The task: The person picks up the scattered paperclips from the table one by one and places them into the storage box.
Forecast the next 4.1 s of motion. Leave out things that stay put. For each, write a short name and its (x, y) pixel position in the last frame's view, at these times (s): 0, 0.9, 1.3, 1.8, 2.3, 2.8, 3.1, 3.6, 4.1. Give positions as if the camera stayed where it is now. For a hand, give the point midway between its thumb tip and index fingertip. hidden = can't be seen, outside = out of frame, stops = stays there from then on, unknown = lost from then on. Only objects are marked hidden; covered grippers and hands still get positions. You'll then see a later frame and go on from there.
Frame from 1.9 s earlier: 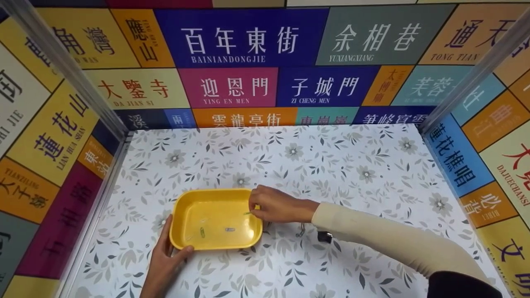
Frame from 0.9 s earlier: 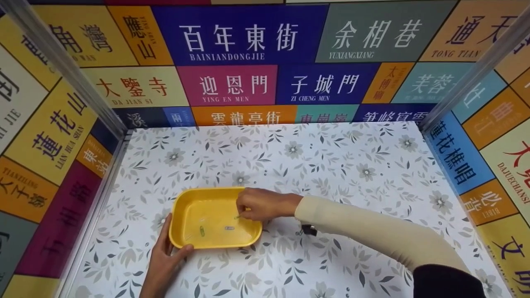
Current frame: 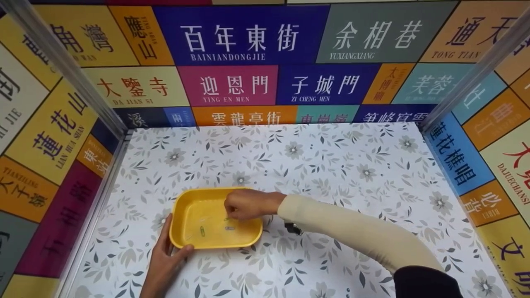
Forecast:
right hand: (236, 212) (229, 213) (226, 212) (224, 214) (234, 206) (254, 195) (266, 191) (294, 188) (309, 188)

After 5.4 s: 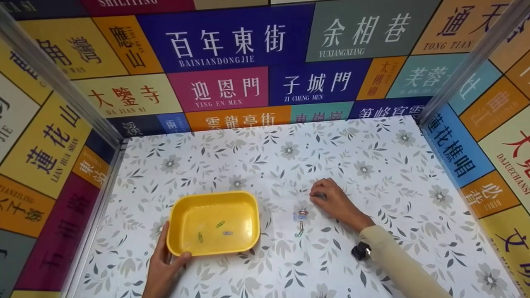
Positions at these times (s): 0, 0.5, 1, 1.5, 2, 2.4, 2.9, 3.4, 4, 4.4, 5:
white paperclip: (308, 197) (308, 197) (307, 199) (307, 199) (307, 199) (306, 199) (300, 201) (287, 204) (273, 208) (267, 209) (262, 212)
right hand: (315, 194) (315, 195) (314, 194) (314, 194) (314, 195) (313, 194) (308, 195) (295, 200) (282, 205) (277, 206) (271, 209)

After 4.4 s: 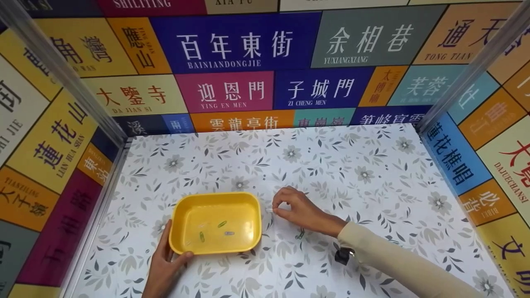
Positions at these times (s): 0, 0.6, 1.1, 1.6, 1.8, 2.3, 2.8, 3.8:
white paperclip: (269, 210) (264, 213) (260, 215) (256, 217) (255, 218) (251, 219) (248, 219) (239, 222)
right hand: (279, 207) (274, 210) (268, 212) (265, 216) (264, 216) (263, 217) (258, 216) (249, 217)

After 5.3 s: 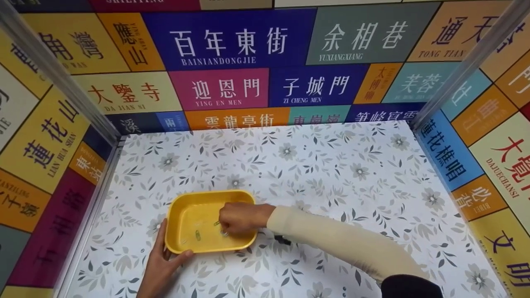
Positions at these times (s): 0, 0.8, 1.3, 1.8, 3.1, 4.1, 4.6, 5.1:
right hand: (233, 226) (236, 221) (247, 213) (261, 206) (292, 202) (306, 209) stops

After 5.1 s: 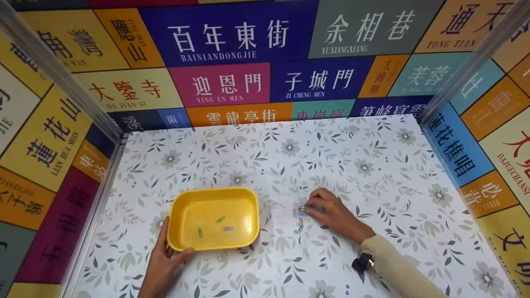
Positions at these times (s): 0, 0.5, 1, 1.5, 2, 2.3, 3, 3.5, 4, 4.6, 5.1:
red paperclip: (302, 209) (302, 208) (303, 208) (301, 207) (296, 206) (290, 207) (277, 210) (270, 209) (263, 212) (255, 214) (250, 214)
right hand: (311, 206) (310, 206) (311, 207) (310, 205) (305, 204) (298, 205) (285, 207) (278, 206) (271, 209) (264, 210) (261, 211)

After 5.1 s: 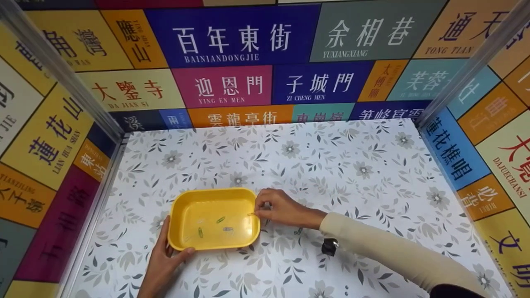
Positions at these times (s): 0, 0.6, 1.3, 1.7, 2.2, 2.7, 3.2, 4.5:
red paperclip: (251, 214) (246, 215) (241, 216) (236, 216) (233, 219) (229, 225) (223, 228) (215, 230)
right hand: (261, 211) (257, 211) (251, 211) (245, 211) (241, 215) (238, 219) (232, 221) (223, 219)

